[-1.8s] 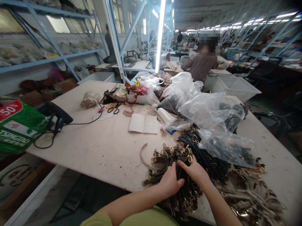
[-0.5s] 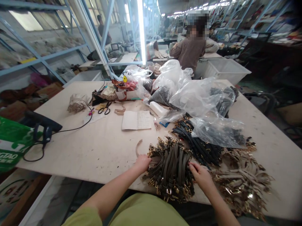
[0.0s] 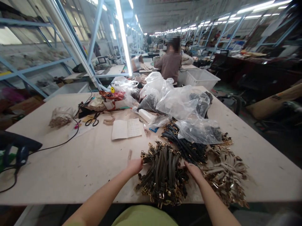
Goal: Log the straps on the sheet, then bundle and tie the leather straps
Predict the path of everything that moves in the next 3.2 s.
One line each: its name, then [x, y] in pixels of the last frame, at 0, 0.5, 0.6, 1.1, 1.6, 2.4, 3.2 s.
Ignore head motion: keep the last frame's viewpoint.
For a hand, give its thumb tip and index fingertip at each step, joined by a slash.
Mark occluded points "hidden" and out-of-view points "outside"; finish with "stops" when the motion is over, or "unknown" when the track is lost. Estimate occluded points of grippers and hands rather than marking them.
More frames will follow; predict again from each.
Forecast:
beige fabric tie strip: [130, 156] [184, 167] [185, 167] [169, 157] [176, 159] [169, 162] [170, 159]

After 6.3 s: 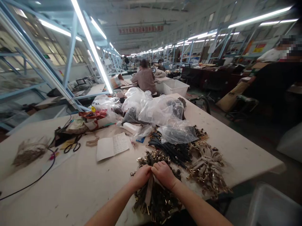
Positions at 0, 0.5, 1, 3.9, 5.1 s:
bundle of olive-brown leather straps with gold clasps: [156, 187] [153, 181] [153, 181] [123, 177] [126, 171]
beige fabric tie strip: [151, 182] [152, 173] [152, 175] [122, 175] hidden
left hand: [151, 170]/[152, 173] [146, 172]/[145, 172] [148, 172]/[147, 179] [120, 171]/[122, 174] [129, 166]/[133, 162]
right hand: [153, 170]/[154, 171] [156, 173]/[158, 176] [154, 171]/[157, 175] [125, 171]/[129, 173] [141, 162]/[141, 162]

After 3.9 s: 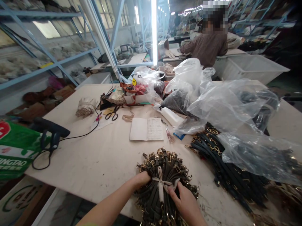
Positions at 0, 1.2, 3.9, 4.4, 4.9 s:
bundle of olive-brown leather straps with gold clasps: [163, 187] [169, 185] hidden hidden [115, 181]
beige fabric tie strip: [161, 183] hidden hidden hidden [136, 169]
left hand: [159, 175]/[160, 178] [174, 180]/[182, 177] [77, 135]/[79, 134] [48, 163]/[53, 158] [91, 171]/[95, 163]
right hand: [169, 186]/[171, 186] [191, 181]/[187, 177] unknown

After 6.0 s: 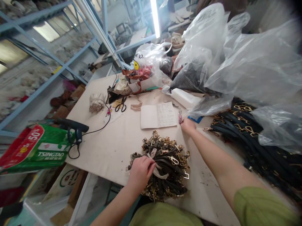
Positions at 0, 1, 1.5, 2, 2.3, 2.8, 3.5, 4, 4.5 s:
bundle of olive-brown leather straps with gold clasps: [159, 166] [174, 178] [164, 172] [159, 182] [157, 185] [154, 187] [153, 183] stops
small pink-handled thread snips: [180, 117] [188, 135] [197, 181] [184, 202] [178, 206] [170, 206] [169, 201] [175, 199] [174, 198]
left hand: [154, 164]/[154, 165] [182, 166]/[182, 159] [188, 188]/[185, 179] [174, 197]/[174, 191] [169, 202]/[172, 196] [167, 207]/[171, 202] [166, 200]/[171, 196] [170, 199]/[174, 192] [172, 198]/[175, 190]
right hand: [182, 123]/[183, 123] [189, 137]/[190, 136] [191, 180]/[188, 176] [187, 201]/[178, 192] [183, 207]/[180, 194] [177, 206]/[176, 197] [177, 201]/[176, 193] [181, 199]/[180, 192] [181, 200]/[180, 192]

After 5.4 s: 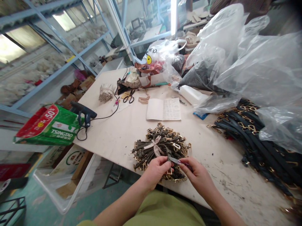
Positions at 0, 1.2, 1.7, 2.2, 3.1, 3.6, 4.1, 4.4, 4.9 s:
small pink-handled thread snips: [175, 161] [174, 161] [196, 150] [191, 140] [183, 133] [175, 137] [174, 136] stops
left hand: [174, 163]/[176, 162] [172, 165]/[175, 164] [176, 142]/[174, 142] [175, 138]/[175, 136] [171, 135]/[170, 137] [169, 134]/[167, 135] stops
right hand: [180, 165]/[178, 163] [179, 164]/[178, 163] [198, 150]/[192, 149] [192, 140]/[187, 140] [183, 137]/[182, 134] [177, 139]/[176, 137] stops

